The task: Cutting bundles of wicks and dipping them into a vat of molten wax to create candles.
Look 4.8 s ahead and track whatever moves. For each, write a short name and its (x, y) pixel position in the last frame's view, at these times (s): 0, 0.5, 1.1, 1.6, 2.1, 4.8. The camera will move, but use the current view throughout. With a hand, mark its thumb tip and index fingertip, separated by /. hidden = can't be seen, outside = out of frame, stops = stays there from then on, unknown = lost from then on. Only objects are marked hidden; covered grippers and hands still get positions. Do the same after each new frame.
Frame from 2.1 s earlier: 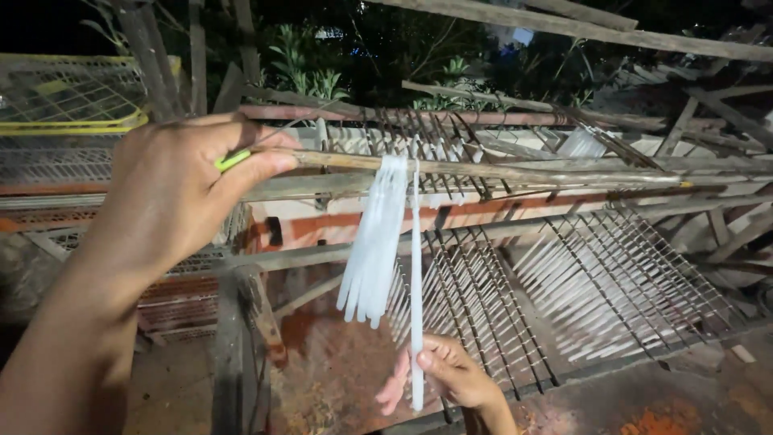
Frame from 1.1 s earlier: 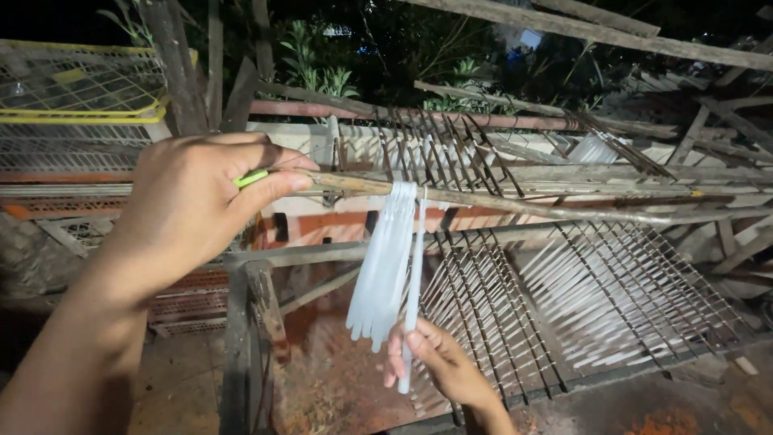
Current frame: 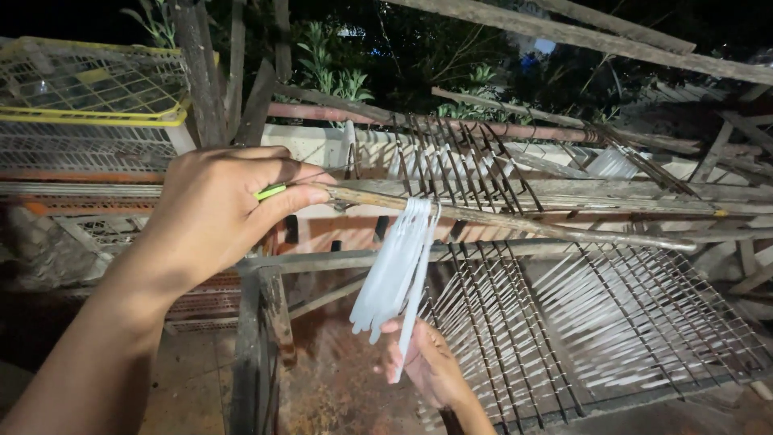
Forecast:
green and white utility knife: (271, 192) (262, 202) (272, 205) (279, 206) (310, 254) (382, 333)
wooden stick with bunched white candles: (401, 251) (387, 251) (400, 259) (402, 260) (382, 311) hidden
left hand: (316, 197)/(281, 215) (306, 201)/(299, 178) (321, 203)/(319, 178) (323, 201)/(324, 177) (337, 262)/(342, 253) (398, 329)/(403, 335)
right hand: (420, 329)/(385, 331) (408, 337)/(387, 348) (405, 358)/(386, 360) (399, 378)/(382, 383) (496, 345)/(491, 332) unknown

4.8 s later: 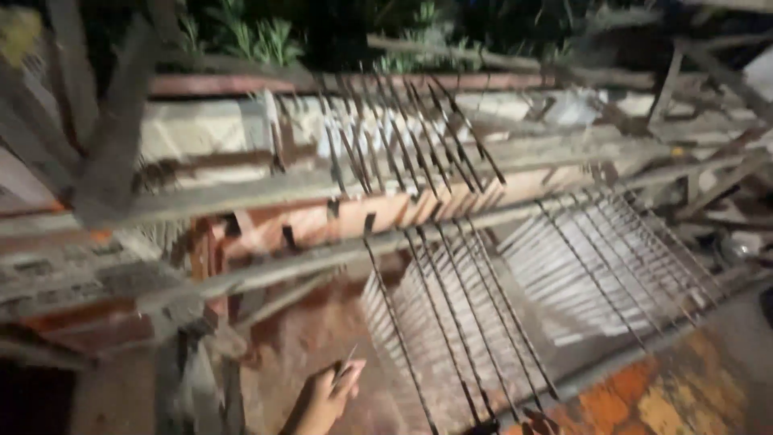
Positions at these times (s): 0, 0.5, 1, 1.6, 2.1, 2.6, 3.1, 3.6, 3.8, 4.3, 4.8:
green and white utility knife: (337, 377) (388, 413) (392, 378) (658, 431) hidden hidden hidden hidden hidden hidden hidden
thin rod of white taper candles: (386, 320) (386, 326) (413, 318) outside outside hidden hidden hidden hidden hidden hidden
left hand: (355, 370)/(364, 372) (414, 359)/(391, 353) (421, 353)/(416, 351) outside unknown

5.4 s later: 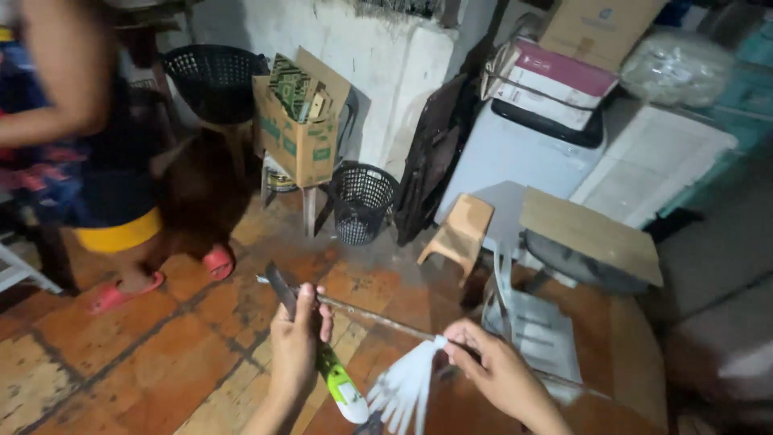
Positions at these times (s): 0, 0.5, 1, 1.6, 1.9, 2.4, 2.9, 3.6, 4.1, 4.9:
green and white utility knife: (329, 362) hidden hidden outside outside outside outside outside outside outside
thin rod of white taper candles: (407, 381) (416, 172) (445, 44) outside outside outside outside outside stops
left hand: (308, 288)/(329, 297) (350, 208)/(346, 180) unknown
right hand: (448, 348)/(447, 348) (434, 146)/(424, 139) (458, 42)/(465, 12) outside outside outside outside outside outside outside

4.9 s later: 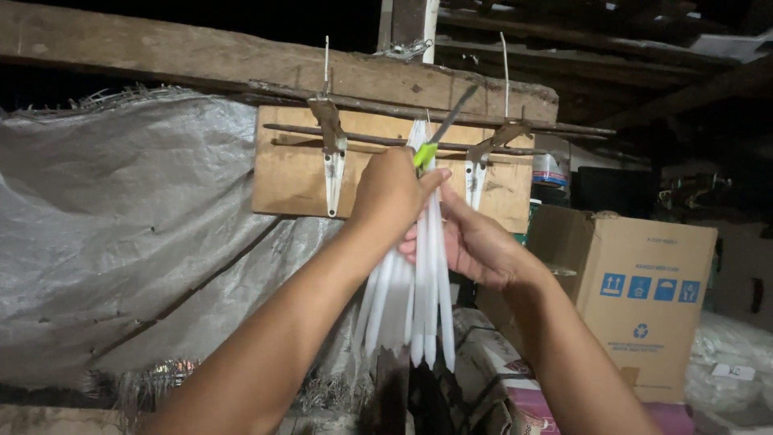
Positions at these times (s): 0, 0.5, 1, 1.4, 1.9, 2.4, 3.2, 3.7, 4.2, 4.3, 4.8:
green and white utility knife: (424, 155) (373, 234) (374, 343) (363, 342) (369, 338) (369, 337) (397, 337) (344, 344) (345, 326) (368, 305) (421, 271)
thin rod of white taper candles: (413, 260) (421, 240) (418, 236) (417, 232) (418, 233) (417, 234) (414, 234) (414, 234) (414, 234) (414, 234) (413, 225)
left hand: (444, 177)/(423, 178) (378, 247)/(381, 226) (380, 355)/(385, 339) (377, 357)/(379, 339) (364, 353)/(367, 332) (361, 347)/(358, 333) (385, 346)/(379, 353) (349, 358)/(333, 355) (367, 335)/(354, 339) (389, 313)/(369, 325) (434, 282)/(422, 292)
right hand: (438, 188)/(409, 220) (413, 267)/(401, 276) (423, 272)/(412, 295) (418, 248)/(420, 271) (421, 270)/(408, 297) (435, 336)/(398, 339) (415, 365)/(410, 369) unknown

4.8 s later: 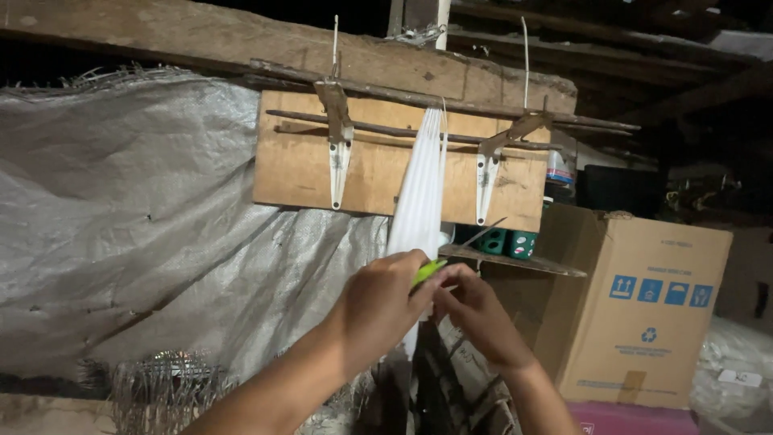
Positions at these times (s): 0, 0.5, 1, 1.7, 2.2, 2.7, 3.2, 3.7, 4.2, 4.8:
green and white utility knife: (425, 272) (378, 300) (370, 339) (348, 346) (338, 338) (413, 264) (384, 265) (395, 275) (394, 281) (369, 351)
left hand: (439, 284)/(426, 294) (392, 316)/(382, 322) (395, 361)/(364, 366) (348, 360)/(326, 354) (354, 351)/(334, 354) (435, 284)/(424, 290) (408, 291)/(388, 284) (420, 310)/(406, 283) (418, 314)/(407, 308) (376, 366)/(349, 370)
right hand: (432, 287)/(429, 289) (434, 305)/(429, 296) (439, 325)/(431, 322) (435, 323)/(423, 342) (430, 318)/(421, 344) (409, 367)/(429, 354) (405, 343)/(402, 354) (431, 249)/(425, 262) (437, 239)/(402, 256) (418, 279)/(403, 298)

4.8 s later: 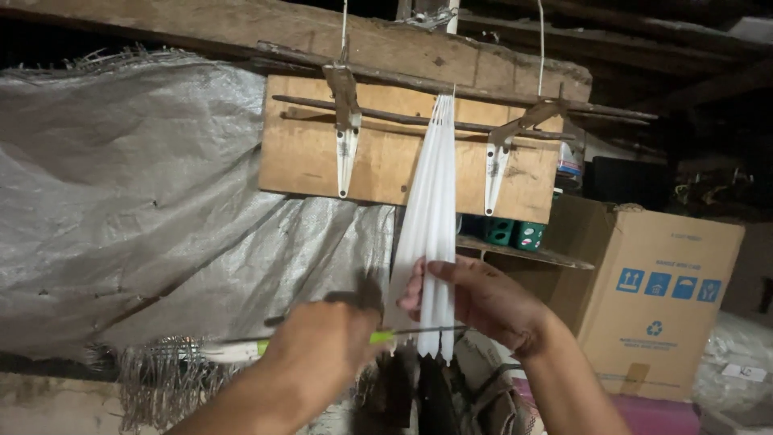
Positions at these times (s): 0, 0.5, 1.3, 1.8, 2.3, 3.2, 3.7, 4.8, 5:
green and white utility knife: (379, 337) (369, 327) (383, 327) (338, 343) (308, 363) (362, 341) (438, 231) (378, 229) (387, 241)
thin rod of white taper candles: (430, 224) (427, 223) (432, 220) (428, 223) (428, 223) (428, 221) (431, 207) (428, 226) (432, 232)
left hand: (386, 352)/(358, 356) (345, 326)/(347, 329) (367, 328)/(368, 345) (332, 354)/(324, 348) (320, 377)/(298, 382) (387, 349)/(386, 364) (450, 254)/(433, 246) (413, 253)/(394, 255) (435, 284)/(412, 261)
right hand: (430, 266)/(414, 285) (442, 281)/(400, 303) (431, 342)/(423, 370) unknown

